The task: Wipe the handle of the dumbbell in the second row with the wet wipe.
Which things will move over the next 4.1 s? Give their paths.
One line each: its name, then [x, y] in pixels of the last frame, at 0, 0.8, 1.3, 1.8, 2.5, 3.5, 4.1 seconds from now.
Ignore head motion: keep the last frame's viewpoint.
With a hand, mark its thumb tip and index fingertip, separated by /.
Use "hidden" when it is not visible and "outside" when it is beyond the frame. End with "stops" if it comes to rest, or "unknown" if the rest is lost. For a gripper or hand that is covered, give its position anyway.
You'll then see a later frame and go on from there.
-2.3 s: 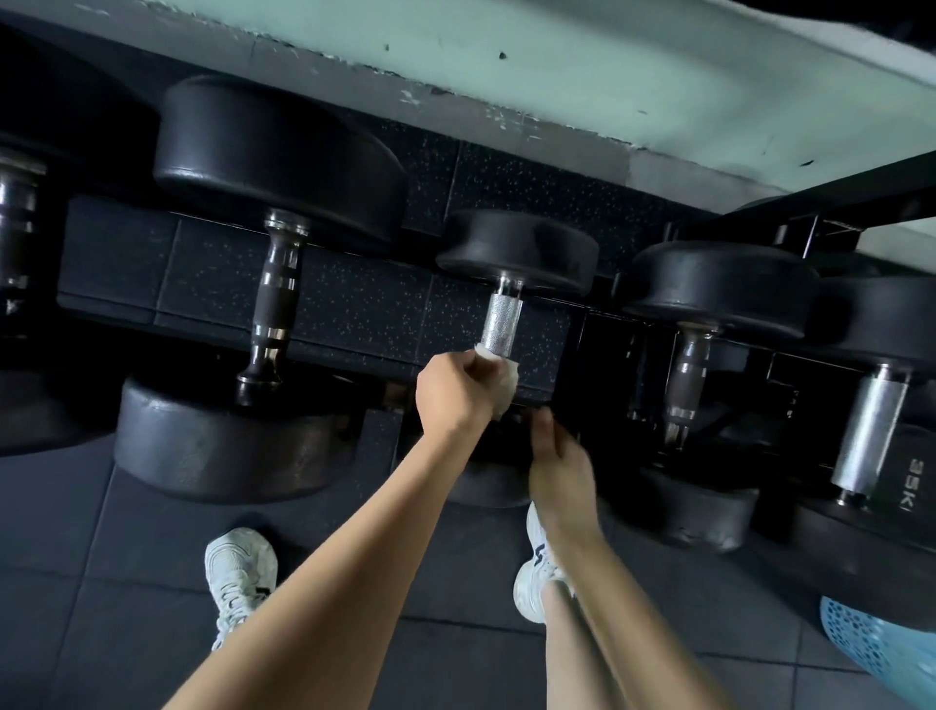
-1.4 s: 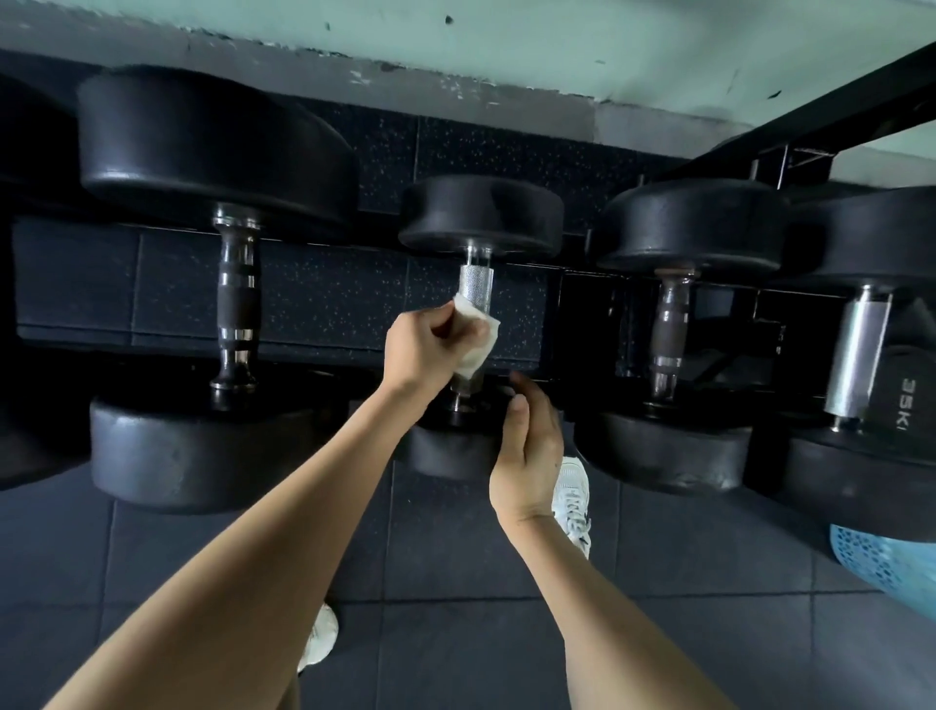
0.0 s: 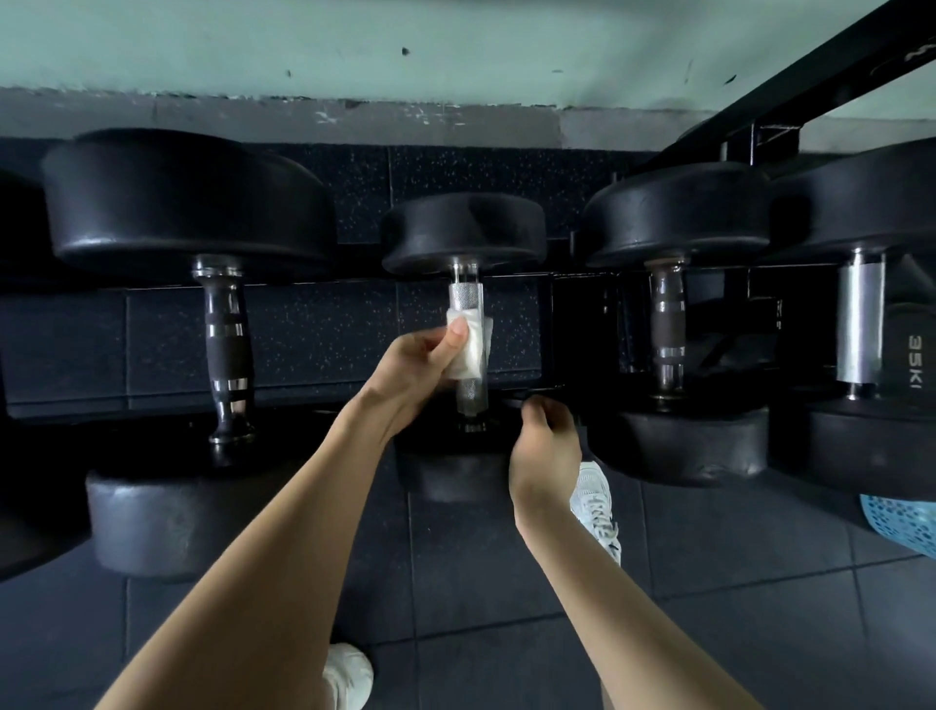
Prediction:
white wet wipe: [469, 344] [468, 393] [476, 361] [471, 297] [369, 360] [229, 326] [220, 298]
left hand: [468, 321]/[483, 349] [484, 392]/[470, 395] [495, 346]/[474, 350] [489, 278]/[477, 296] [388, 337]/[385, 361] [142, 471]/[109, 492] [140, 472]/[77, 488]
right hand: [535, 405]/[521, 400] [536, 409]/[529, 395] [532, 413]/[531, 391] [532, 411]/[529, 393] [377, 376]/[388, 353] [216, 316]/[238, 320] [216, 290]/[206, 300]

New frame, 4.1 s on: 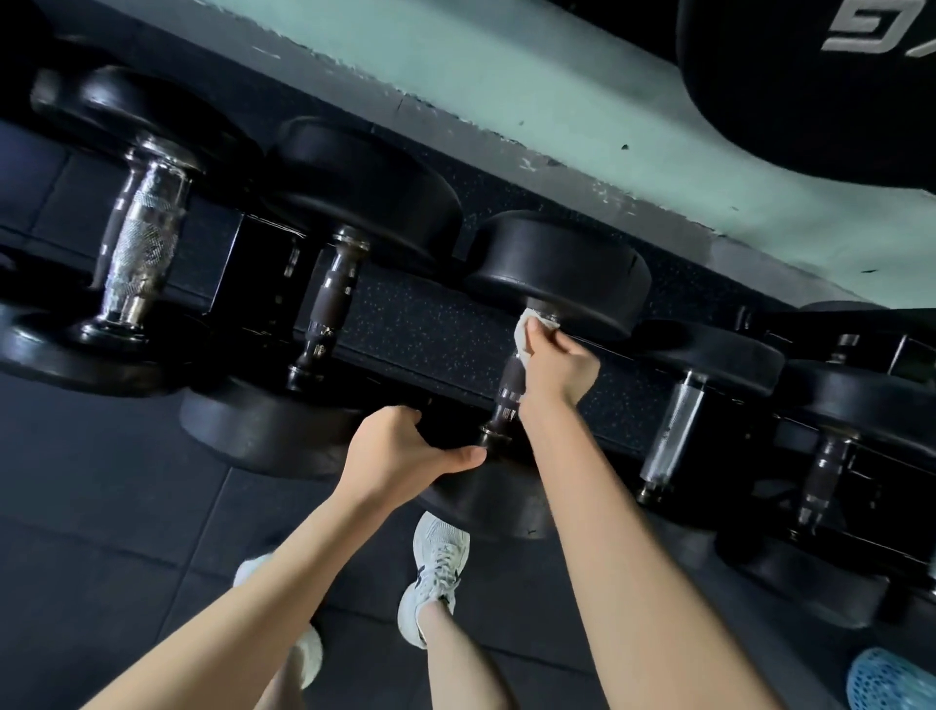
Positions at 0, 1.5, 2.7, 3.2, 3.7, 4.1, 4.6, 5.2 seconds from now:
white wet wipe: [529, 331] [522, 386] [516, 413] [530, 353] [543, 382] [523, 371] [533, 342] [537, 342]
left hand: [481, 447]/[441, 441] [486, 448]/[447, 446] [484, 449]/[428, 450] [500, 452]/[445, 445] [441, 387]/[438, 392] [514, 352]/[500, 352] [529, 320]/[536, 346] [536, 311]/[539, 335]
right hand: [525, 322]/[523, 330] [510, 379]/[519, 408] [501, 409]/[513, 416] [518, 346]/[519, 373] [544, 375]/[551, 404] [538, 375]/[535, 361] [571, 444]/[538, 430] [569, 448]/[535, 435]

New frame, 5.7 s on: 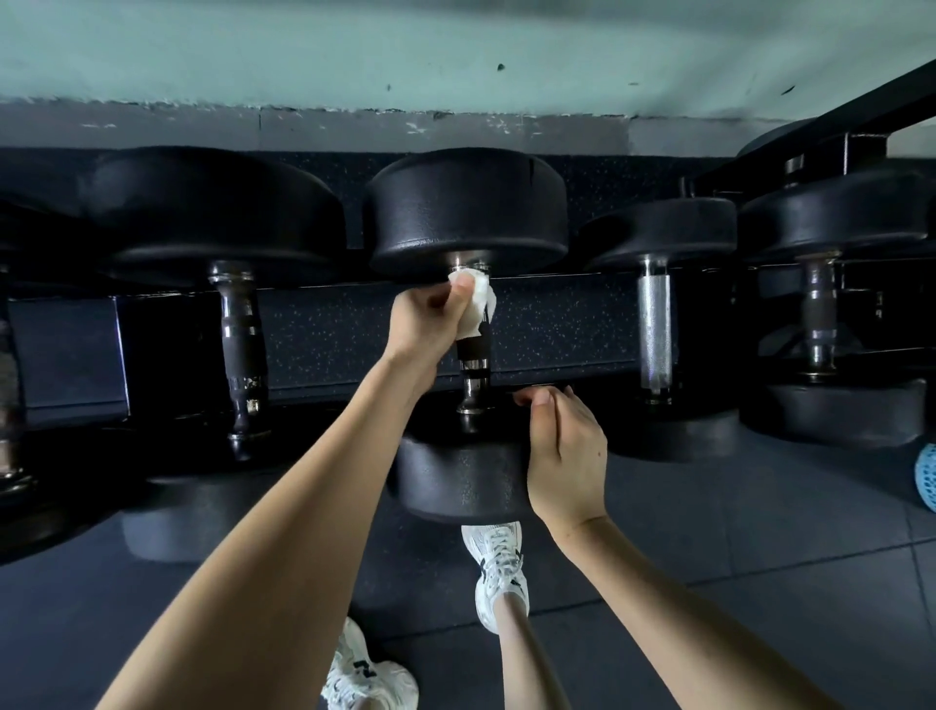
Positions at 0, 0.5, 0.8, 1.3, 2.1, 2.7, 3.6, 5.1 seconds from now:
white wet wipe: [472, 300] [474, 341] [476, 311] [466, 338] [472, 386] [482, 386] [478, 391] [239, 372]
left hand: [474, 263]/[462, 325] [483, 321]/[473, 330] [482, 288]/[474, 304] [462, 300]/[468, 330] [503, 377]/[482, 376] [491, 388]/[458, 388] [469, 397]/[448, 373] [30, 383]/outside
right hand: [552, 393]/[519, 405] [552, 392]/[518, 402] [544, 391]/[519, 402] [541, 391]/[538, 372] [547, 396]/[529, 377] [548, 396]/[527, 390] [485, 376]/[493, 378] [260, 345]/[245, 375]

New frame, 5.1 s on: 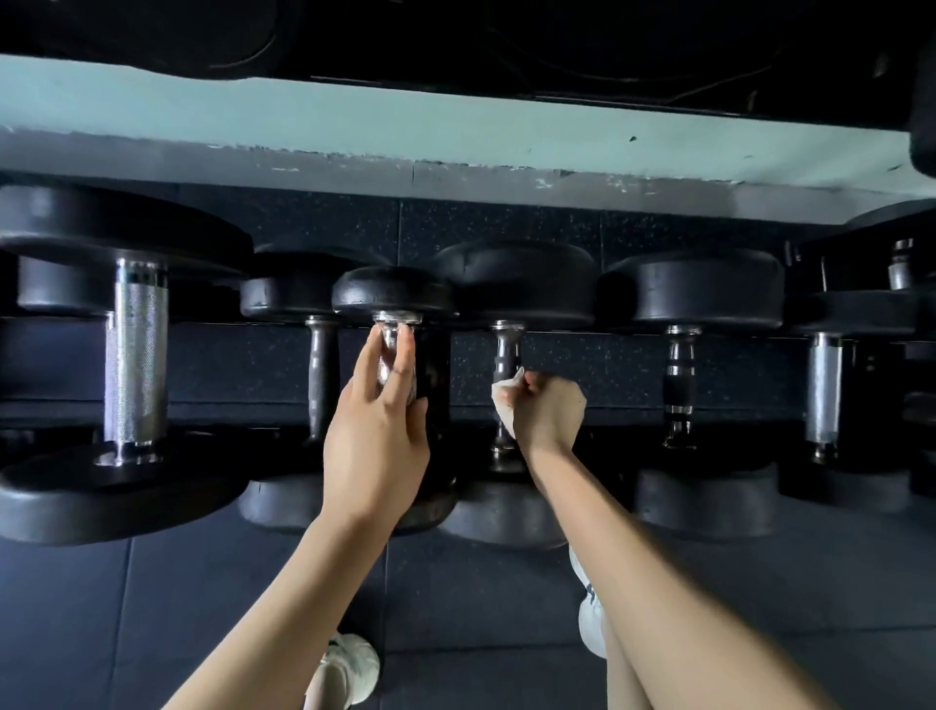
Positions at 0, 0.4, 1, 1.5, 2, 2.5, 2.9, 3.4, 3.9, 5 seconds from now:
white wet wipe: [507, 400] [510, 347] [512, 340] [515, 344] [512, 403] [521, 403] [515, 390] [514, 385] [506, 341] [509, 424]
right hand: [519, 379]/[520, 403] [519, 335]/[511, 348] [503, 338]/[505, 363] [504, 336]/[504, 359] [500, 416]/[519, 430] [502, 407]/[507, 400] [497, 388]/[530, 370] [513, 375]/[501, 405] [511, 332]/[507, 355] [515, 426]/[521, 440]

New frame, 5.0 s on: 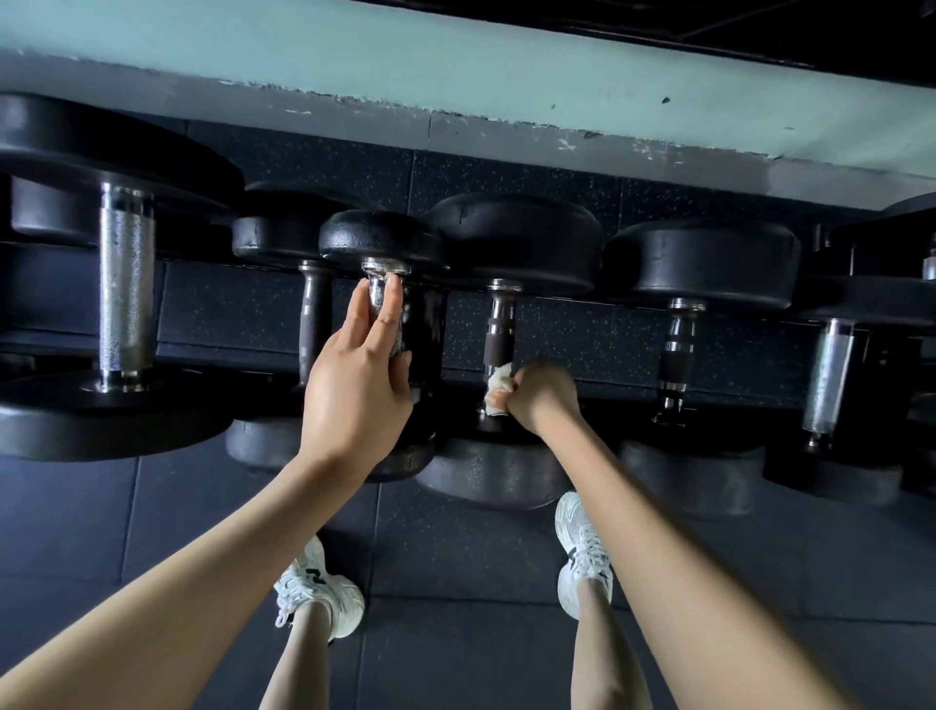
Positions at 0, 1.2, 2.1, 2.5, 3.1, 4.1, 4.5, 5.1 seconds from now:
white wet wipe: [499, 388] [498, 321] [506, 324] [504, 315] [499, 348] [501, 312] [499, 320] [495, 363]
left hand: [399, 354]/[392, 278] [499, 336]/[497, 328] [511, 323]/[498, 317] [499, 293]/[492, 296] [499, 333]/[490, 357] [504, 294]/[505, 310] [505, 308]/[506, 309] [512, 350]/[505, 344]
right hand: [505, 390]/[509, 404] [519, 346]/[500, 330] [556, 405]/[545, 389] [555, 409]/[540, 387] [558, 409]/[536, 392] [561, 410]/[537, 394] [560, 410]/[535, 399] [558, 412]/[532, 404]

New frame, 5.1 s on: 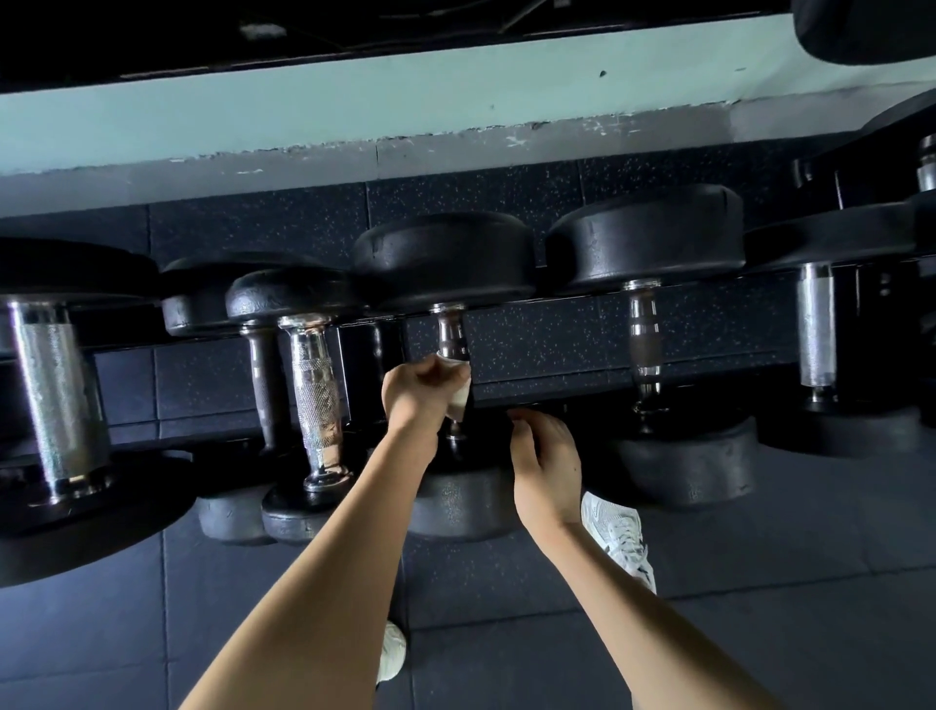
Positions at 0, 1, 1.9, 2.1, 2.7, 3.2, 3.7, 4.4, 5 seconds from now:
white wet wipe: [455, 385] [456, 371] [453, 365] [454, 393] [444, 414] [300, 461] [321, 365] [320, 353] [359, 422]
left hand: [470, 368]/[461, 364] [467, 350]/[460, 350] [469, 345]/[463, 354] [474, 378]/[457, 388] [438, 416]/[431, 440] [308, 484]/[306, 499] [190, 386]/[209, 370] [277, 271]/[263, 276] [279, 271]/[261, 278]
right hand: [524, 425]/[503, 419] [525, 424]/[505, 416] [525, 425]/[501, 425] [523, 424]/[504, 434] [527, 405]/[513, 406] [278, 437]/[290, 414] [319, 336]/[299, 363] [317, 350]/[320, 354] [355, 399]/[374, 407]

